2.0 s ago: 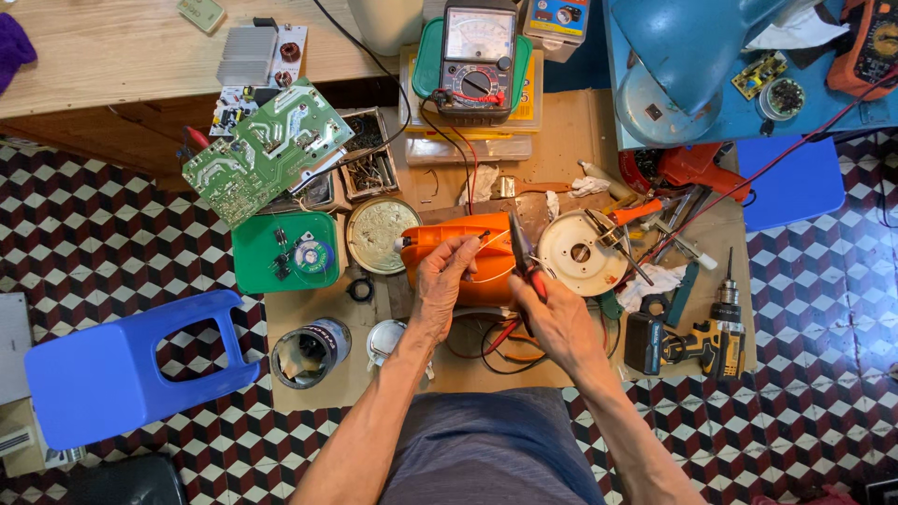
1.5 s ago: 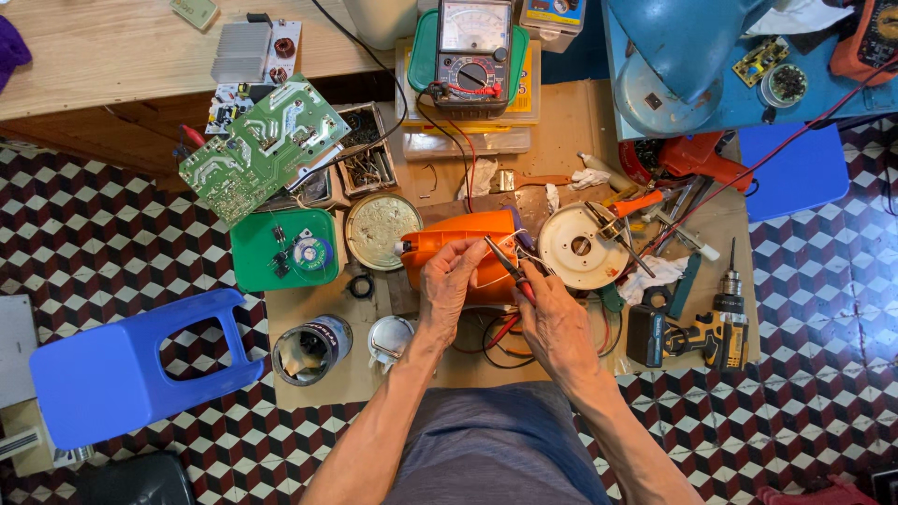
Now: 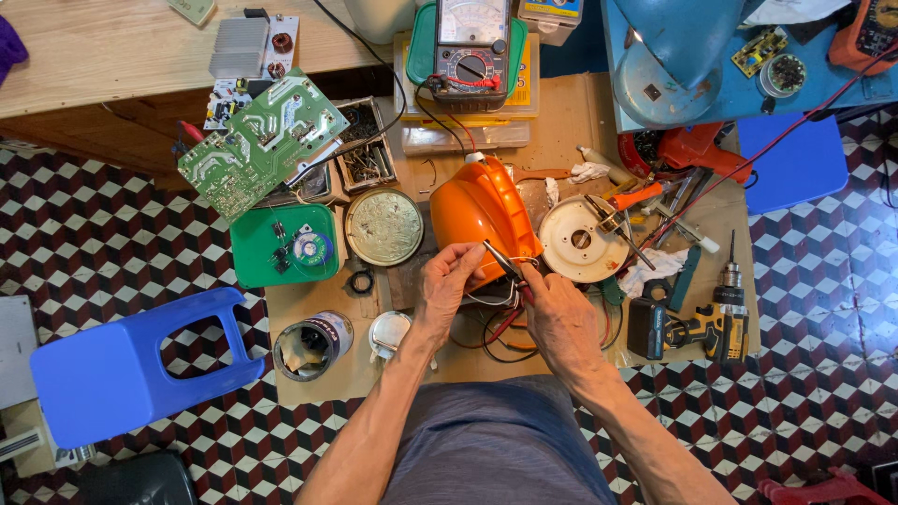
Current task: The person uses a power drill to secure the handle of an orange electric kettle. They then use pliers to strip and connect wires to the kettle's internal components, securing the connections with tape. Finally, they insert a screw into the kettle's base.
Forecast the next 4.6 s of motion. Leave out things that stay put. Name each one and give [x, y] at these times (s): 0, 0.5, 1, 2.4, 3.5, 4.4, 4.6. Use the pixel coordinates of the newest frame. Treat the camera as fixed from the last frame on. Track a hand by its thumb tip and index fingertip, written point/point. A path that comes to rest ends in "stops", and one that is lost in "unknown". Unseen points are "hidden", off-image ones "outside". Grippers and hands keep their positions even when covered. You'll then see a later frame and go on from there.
orange electric kettle: [480, 217] [489, 215] [493, 214] [492, 213] [498, 218] [478, 258] [474, 271]
red and black needle-nose pliers: [511, 272] [525, 307] [510, 305] [510, 300] hidden [603, 363] [603, 363]
left hand: [477, 252]/[482, 253] [493, 252]/[497, 248] [489, 254]/[494, 248] [484, 257]/[491, 250] [517, 207]/[519, 196] [488, 233]/[488, 230] [484, 255]/[478, 236]
right hand: [525, 297]/[525, 265] [523, 313]/[508, 316] [512, 308]/[484, 312] [515, 300]/[487, 314] [540, 233]/[532, 217] [493, 240]/[487, 228] [487, 243]/[478, 240]

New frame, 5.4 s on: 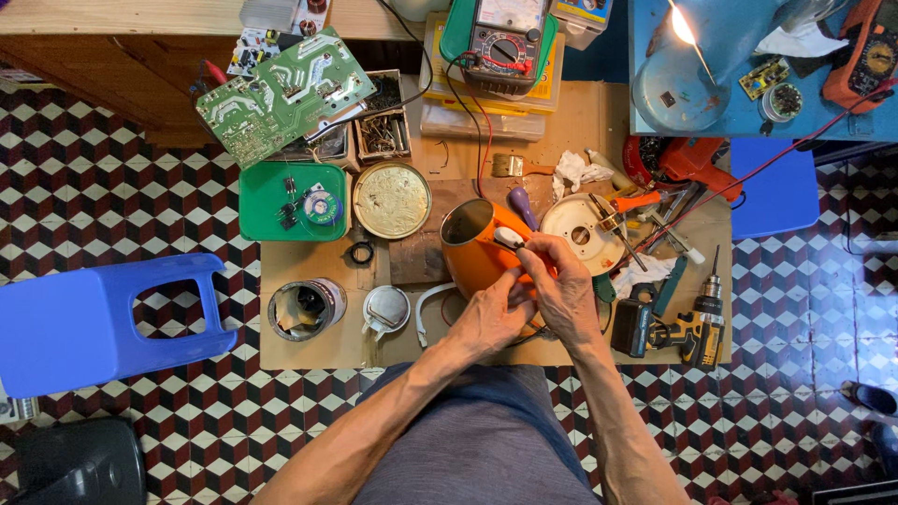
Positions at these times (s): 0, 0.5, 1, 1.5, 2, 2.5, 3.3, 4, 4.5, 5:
orange electric kettle: [485, 250] [518, 261] [528, 256] [527, 254] [525, 256] [519, 253] [526, 253] [517, 253] [513, 253] [507, 254]
left hand: [533, 303]/[531, 271] [530, 250]/[544, 229] [540, 241]/[549, 219] [540, 247]/[562, 206] [526, 247]/[549, 199] [525, 250]/[548, 202] [505, 246]/[524, 208] [486, 245]/[506, 205] [482, 246]/[501, 207] [478, 245]/[495, 206]
right hand: [524, 255]/[527, 249] [565, 256]/[558, 245] [576, 248]/[579, 242] [576, 246]/[579, 238] [567, 247]/[570, 232] [568, 249]/[570, 237] [584, 228]/[578, 223] [547, 237]/[540, 224] [568, 227]/[556, 216] [577, 274]/[563, 261]

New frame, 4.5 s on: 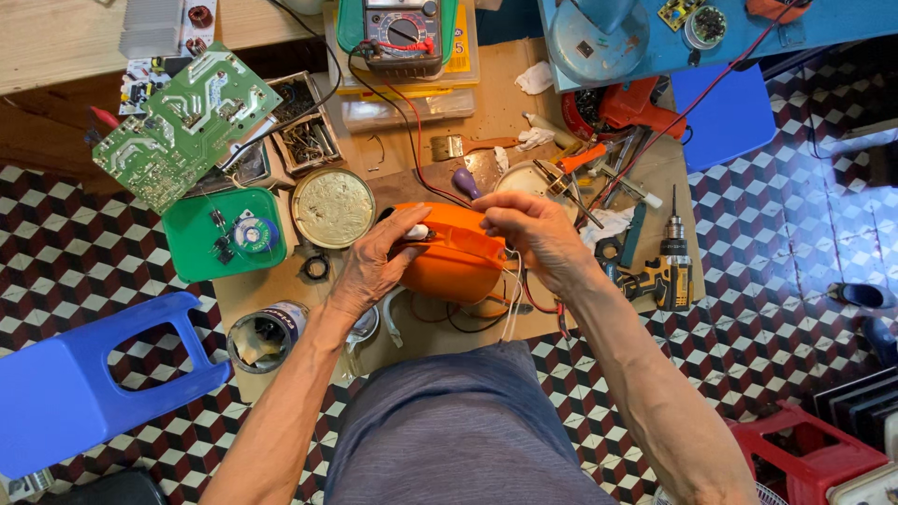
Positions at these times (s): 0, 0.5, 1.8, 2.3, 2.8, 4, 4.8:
left hand: [415, 250]/[423, 208] [411, 250]/[415, 209] [433, 261]/[440, 220] [442, 258]/[447, 218] stops
right hand: [494, 214]/[482, 205] [525, 255]/[509, 244] [467, 250]/[473, 235] [472, 249]/[475, 241] [475, 249]/[478, 237] [478, 244]/[485, 239] [477, 246]/[485, 239]

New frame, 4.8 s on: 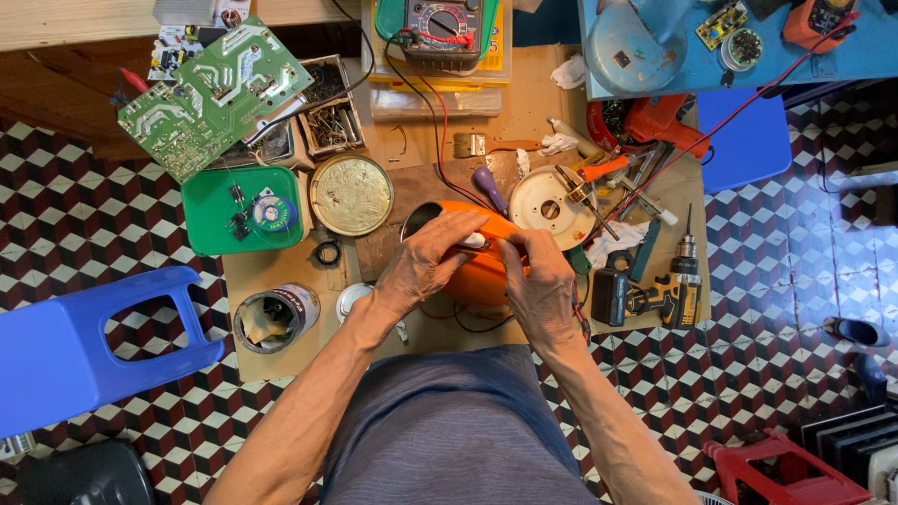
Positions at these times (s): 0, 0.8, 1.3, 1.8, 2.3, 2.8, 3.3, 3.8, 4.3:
left hand: [469, 256]/[480, 216] [468, 254]/[477, 218] [469, 249]/[481, 205] [471, 245]/[482, 202] [470, 246]/[483, 202] [469, 243]/[484, 202] [469, 245]/[483, 203] [473, 245]/[484, 201] [469, 239]/[479, 197]
right hand: [503, 245]/[512, 239] [495, 245]/[503, 240] [499, 238]/[505, 232] [506, 240]/[513, 233] [502, 238]/[510, 233] [505, 234]/[510, 230] [502, 233]/[507, 228] [505, 229]/[508, 220] [563, 331]/[543, 307]

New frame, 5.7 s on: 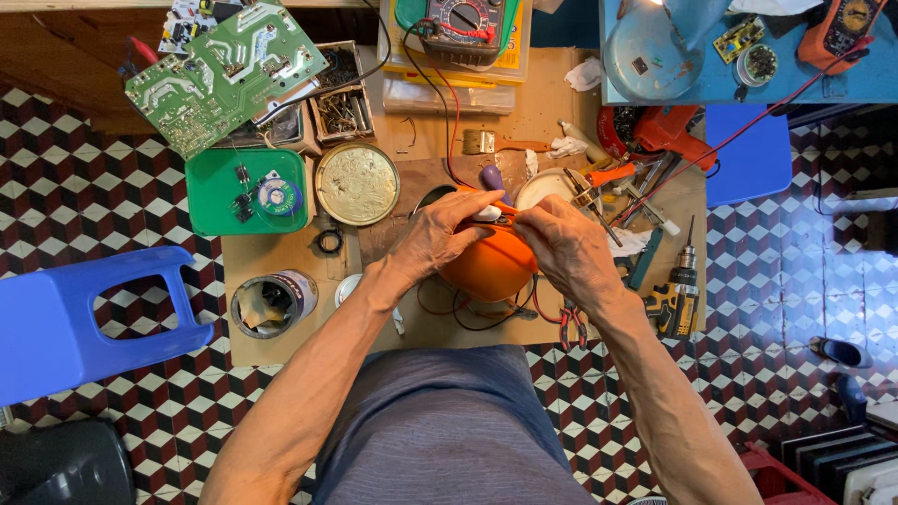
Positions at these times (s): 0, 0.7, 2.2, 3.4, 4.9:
orange electric kettle: [481, 245] [480, 245] [478, 244] [469, 240] [440, 239]
left hand: [487, 235]/[499, 191] [492, 240]/[507, 197] [451, 253]/[460, 213] [424, 243]/[419, 204] [470, 251]/[485, 223]
right hand: [516, 231]/[520, 222] [521, 237]/[521, 229] [584, 239]/[579, 225] [514, 249]/[517, 228] [523, 267]/[517, 237]

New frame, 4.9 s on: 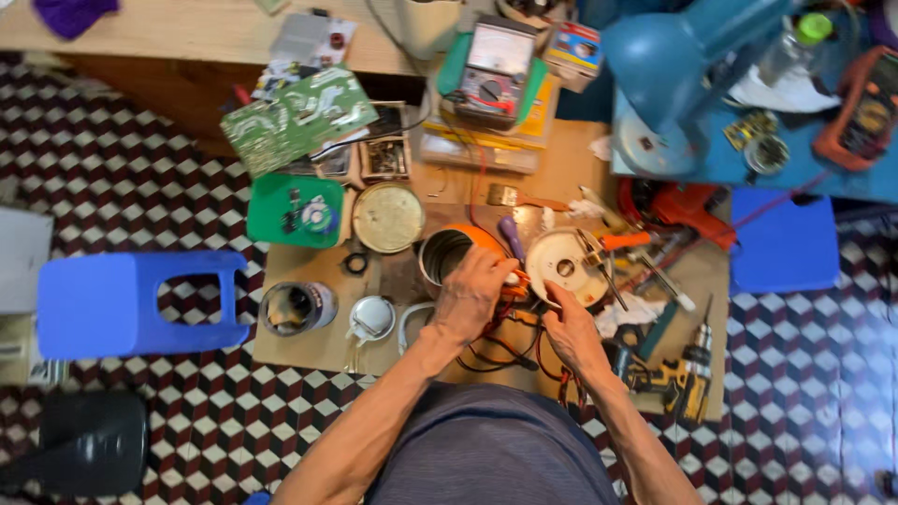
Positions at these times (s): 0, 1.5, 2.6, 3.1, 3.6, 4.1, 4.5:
orange electric kettle: [467, 261] [466, 268] [467, 262] [454, 256] [450, 256] [455, 249] [464, 254]
white curved kettle handle cover: [407, 320] [471, 357] [527, 263] [501, 255] [489, 253] [488, 262] [480, 258]
left hand: [495, 280]/[513, 255] [436, 387]/[423, 357] [492, 287]/[489, 277] [460, 269]/[458, 260] [460, 268]/[452, 252] [451, 267]/[454, 237] [444, 252]/[450, 245]
right hand: [547, 309]/[546, 280] [526, 384]/[517, 324] [542, 285]/[540, 253] [519, 276]/[518, 244] [508, 278]/[508, 239] [498, 291]/[501, 264] [499, 285]/[511, 270]

